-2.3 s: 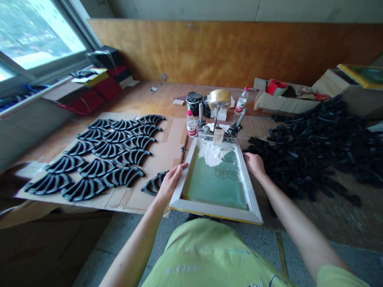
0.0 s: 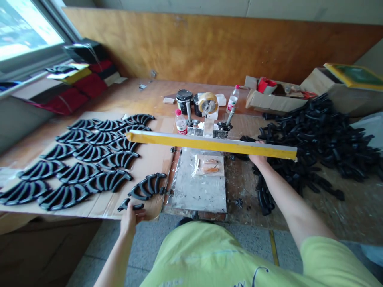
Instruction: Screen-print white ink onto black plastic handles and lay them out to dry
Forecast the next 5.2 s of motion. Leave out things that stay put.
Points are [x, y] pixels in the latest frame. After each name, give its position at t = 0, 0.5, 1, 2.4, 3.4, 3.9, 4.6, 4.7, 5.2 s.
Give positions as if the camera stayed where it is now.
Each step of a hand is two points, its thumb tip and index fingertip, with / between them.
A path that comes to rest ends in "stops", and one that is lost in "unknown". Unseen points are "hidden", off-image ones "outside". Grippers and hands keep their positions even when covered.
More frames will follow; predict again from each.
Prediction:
hinged screen-printing frame: [209, 143] [209, 143] [203, 175] [208, 171] [219, 130] stops
bunch of black plastic handles: [150, 185] [150, 185] [150, 185] [150, 185] [136, 190] [135, 188] stops
black plastic handle: [130, 206] [129, 196] [128, 201] [128, 201] [128, 201] [123, 200] [123, 196] stops
black plastic handle: hidden [216, 163] hidden hidden [116, 217] [112, 210] stops
left hand: [136, 202]/[145, 206] [149, 176]/[152, 180] [161, 158]/[173, 158] [160, 155]/[172, 156] [119, 211]/[134, 216] [133, 205]/[133, 202] [136, 196]/[135, 195] stops
right hand: [248, 150]/[248, 146] [220, 166]/[218, 163] [232, 151]/[229, 148] [218, 131]/[220, 124] [149, 193]/[148, 189] [146, 189]/[146, 182] [149, 187]/[149, 184] [149, 187]/[150, 184] [149, 189]/[148, 186]

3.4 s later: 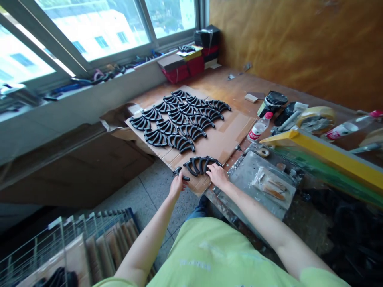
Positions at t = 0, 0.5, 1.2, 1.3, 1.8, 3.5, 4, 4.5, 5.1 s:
bunch of black plastic handles: [202, 165] [200, 162] [201, 160] [201, 160] [200, 160] [238, 113] [240, 116] stops
black plastic handle: [194, 167] [195, 163] [194, 161] [195, 161] [195, 160] [232, 113] hidden hidden hidden
black plastic handle: [189, 168] [187, 164] [187, 161] [187, 161] [188, 160] [227, 111] hidden hidden hidden
black plastic handle: [181, 174] [180, 167] [179, 166] [179, 165] [179, 165] hidden hidden [211, 160] [209, 160]
left hand: [183, 171]/[187, 181] [191, 172]/[190, 170] [195, 167]/[193, 165] stops
right hand: [207, 172]/[206, 168] [203, 167]/[205, 161] [206, 167]/[205, 164] [206, 167]/[206, 164] [205, 169]/[204, 165] [228, 117]/[232, 114] [256, 176]/[254, 173] [341, 258]/[359, 272] [364, 247]/[368, 243]

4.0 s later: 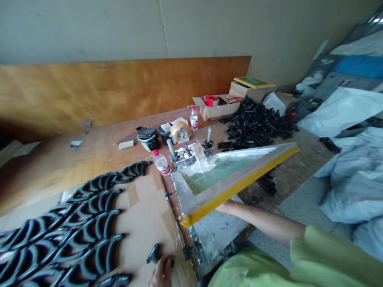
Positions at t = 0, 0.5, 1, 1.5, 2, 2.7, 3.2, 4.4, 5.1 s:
hinged screen-printing frame: [224, 175] [224, 175] [224, 175] [224, 175] [212, 191] [212, 201] [215, 202] [205, 157] [218, 190]
small ink-covered squeegee: [198, 153] [198, 153] [198, 153] [198, 153] [198, 153] [216, 190] [211, 175] [218, 159] [218, 159]
black plastic handle: hidden hidden [253, 156] [216, 188] hidden hidden hidden [159, 271] [170, 267]
right hand: [202, 201]/[200, 199] [256, 173]/[260, 168] [251, 160]/[249, 156] [219, 188]/[214, 188] unknown

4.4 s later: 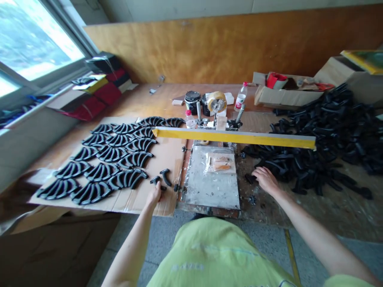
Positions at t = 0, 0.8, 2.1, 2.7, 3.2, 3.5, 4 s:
hinged screen-printing frame: [227, 136] [220, 166] [217, 174] [223, 137] [223, 137] [223, 137] [217, 170]
black plastic handle: [251, 178] hidden hidden [195, 172] [154, 184] hidden hidden
black plastic handle: hidden hidden hidden hidden [261, 172] [227, 161] hidden
left hand: [160, 181]/[162, 193] [175, 155]/[185, 154] [182, 164]/[186, 162] [197, 174]/[203, 179] [158, 185]/[160, 196] [167, 158]/[171, 160] [177, 158]/[185, 158]

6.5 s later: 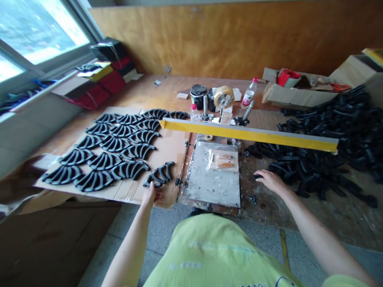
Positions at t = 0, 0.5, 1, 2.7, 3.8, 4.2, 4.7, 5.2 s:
hinged screen-printing frame: [236, 133] [236, 133] [223, 164] [234, 136] [238, 129] stops
black plastic handle: [151, 181] [149, 184] [149, 184] [149, 184] [149, 184] [149, 184] [143, 183] [142, 181]
black plastic handle: [260, 175] [218, 159] hidden [220, 159] [146, 191] [140, 191] [132, 189] [130, 187]
left hand: [155, 181]/[158, 190] [177, 148]/[179, 150] [177, 151]/[187, 149] [181, 132]/[189, 130] [153, 187]/[156, 192] [156, 191]/[153, 190] [151, 189]/[153, 188] [146, 187]/[153, 189]
right hand: [257, 179]/[253, 176] [217, 157]/[214, 148] unknown

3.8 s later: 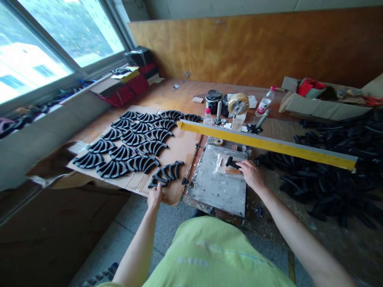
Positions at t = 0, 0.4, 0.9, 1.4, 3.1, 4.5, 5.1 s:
hinged screen-printing frame: [248, 140] [248, 140] [248, 140] [248, 140] [239, 164] [224, 179] [241, 145]
small ink-covered squeegee: [237, 125] [237, 125] [237, 125] [237, 125] [237, 125] [226, 159] [237, 128]
black plastic handle: [178, 168] [178, 168] [178, 166] [179, 167] [193, 128] [193, 128] hidden
black plastic handle: [172, 171] [172, 171] [171, 170] [172, 169] [188, 127] [188, 127] hidden
black plastic handle: [166, 173] [166, 173] [166, 173] [164, 171] [183, 127] [183, 127] hidden
black plastic handle: [161, 177] [161, 177] [154, 176] [153, 174] [179, 127] [179, 127] hidden
black plastic handle: [156, 184] [150, 183] [144, 181] [143, 178] [174, 127] [174, 127] hidden
left hand: [162, 182]/[164, 187] [164, 186]/[161, 184] [160, 183]/[161, 183] [156, 180]/[161, 184] [191, 138]/[202, 141] [202, 169]/[201, 165] [199, 133]/[203, 131]
right hand: [241, 168]/[235, 164] [203, 171]/[198, 168] [172, 176]/[176, 174] [162, 188]/[163, 178] unknown

